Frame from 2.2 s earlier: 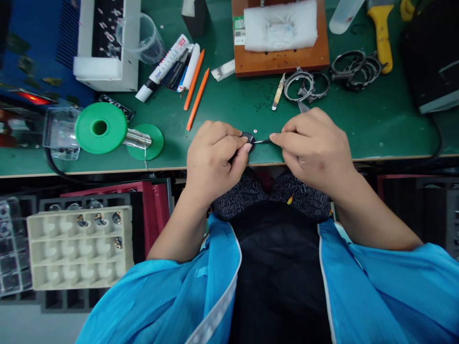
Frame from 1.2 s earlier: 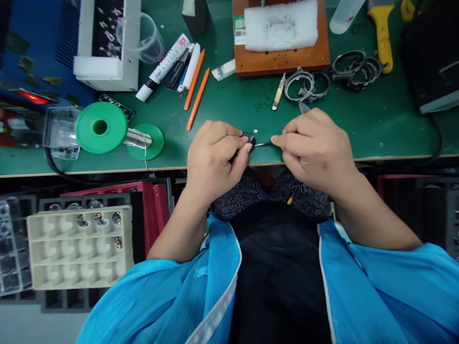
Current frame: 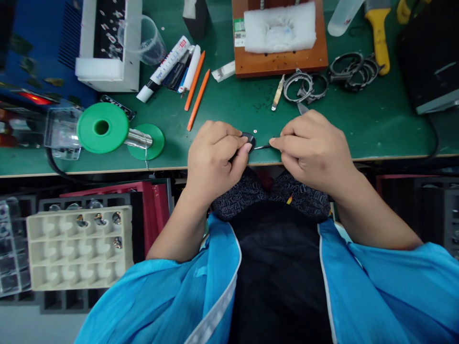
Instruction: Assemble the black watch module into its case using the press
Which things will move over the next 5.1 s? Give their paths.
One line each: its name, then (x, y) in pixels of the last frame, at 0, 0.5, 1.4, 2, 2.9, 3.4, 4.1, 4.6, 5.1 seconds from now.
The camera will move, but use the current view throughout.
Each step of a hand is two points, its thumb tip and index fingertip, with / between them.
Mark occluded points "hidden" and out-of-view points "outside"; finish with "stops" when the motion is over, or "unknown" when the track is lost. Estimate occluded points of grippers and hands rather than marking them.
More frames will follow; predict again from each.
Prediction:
round black watch module: (248, 140) (248, 140) (248, 140) (246, 145) outside (284, 6) outside outside outside
black tweezers: (269, 145) (269, 147) (274, 136) (276, 133) (287, 118) stops
left hand: (250, 148)/(251, 146) (250, 148)/(250, 147) (251, 150)/(250, 146) (249, 150)/(242, 139) outside outside/(275, 20) outside/(277, 21) outside/(276, 16) outside/(275, 11)
right hand: (282, 142)/(272, 149) (281, 143)/(272, 151) (290, 135)/(275, 137) (290, 134)/(275, 133) outside (295, 12)/(297, 25) outside/(303, 8) outside/(303, 8) outside/(299, 18)

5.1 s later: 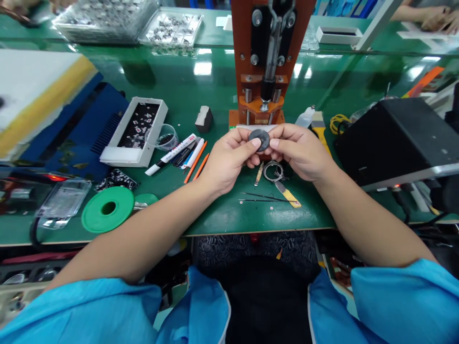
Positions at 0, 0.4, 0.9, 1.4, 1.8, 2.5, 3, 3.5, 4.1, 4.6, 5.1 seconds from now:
left hand: (272, 141)/(255, 142) (273, 143)/(254, 144) (270, 143)/(253, 144) (270, 144)/(253, 145) (271, 143)/(253, 145) (268, 139)/(252, 143) (266, 144)/(251, 146) (260, 147)/(254, 152) (260, 150)/(254, 152) (259, 143)/(251, 146) (266, 142)/(252, 147)
right hand: (262, 143)/(269, 146) (262, 140)/(270, 149) (267, 150)/(267, 147) (265, 152)/(267, 147) (266, 151)/(268, 148) (267, 147)/(272, 145) (266, 146)/(269, 146) (267, 149)/(270, 150) (269, 151)/(271, 153) (267, 151)/(270, 150) (264, 148)/(272, 151)

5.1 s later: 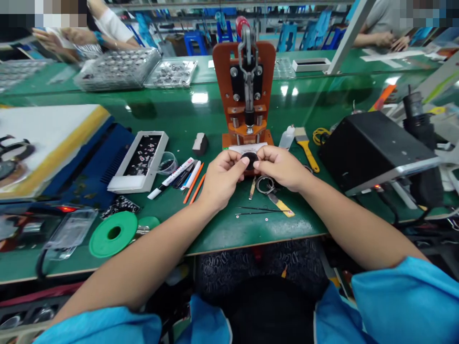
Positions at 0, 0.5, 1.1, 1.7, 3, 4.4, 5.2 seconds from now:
left hand: (253, 159)/(242, 164) (256, 161)/(244, 167) (257, 161)/(244, 168) (259, 163)/(245, 168) (261, 165)/(247, 171) (259, 163)/(246, 169) (263, 167)/(251, 173)
right hand: (252, 164)/(261, 166) (249, 171)/(251, 163) (249, 174)/(251, 163) (254, 171)/(253, 165) (255, 163)/(256, 163) (254, 170)/(254, 166) (251, 162)/(260, 166)

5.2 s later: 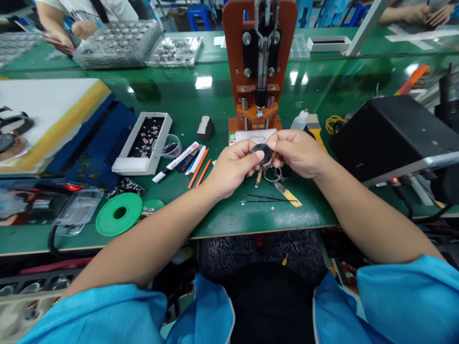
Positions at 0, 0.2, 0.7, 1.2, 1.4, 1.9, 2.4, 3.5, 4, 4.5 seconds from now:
left hand: (272, 153)/(258, 160) (272, 153)/(257, 159) (271, 149)/(255, 157) (263, 150)/(253, 152) (262, 150)/(253, 152) (255, 153)/(259, 148) (256, 154)/(260, 146) (266, 152)/(259, 146) (266, 153)/(258, 146) (268, 152)/(254, 149)
right hand: (259, 147)/(268, 153) (262, 152)/(265, 151) (259, 141)/(265, 148) (258, 148)/(265, 149) (257, 148)/(265, 149) (259, 142)/(261, 144) (262, 150)/(261, 144) (256, 156)/(260, 152) stops

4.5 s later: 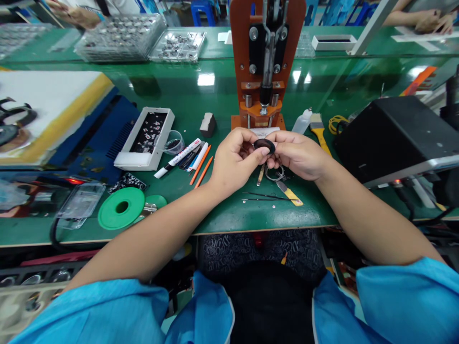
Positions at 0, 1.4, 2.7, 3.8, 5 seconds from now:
left hand: (272, 149)/(257, 147) (271, 140)/(256, 143) (263, 145)/(273, 144) (262, 145)/(265, 152) (269, 142)/(256, 147)
right hand: (259, 151)/(264, 150) (262, 146)/(272, 143) (267, 152)/(269, 150) (266, 154)/(266, 155) (263, 144)/(273, 143)

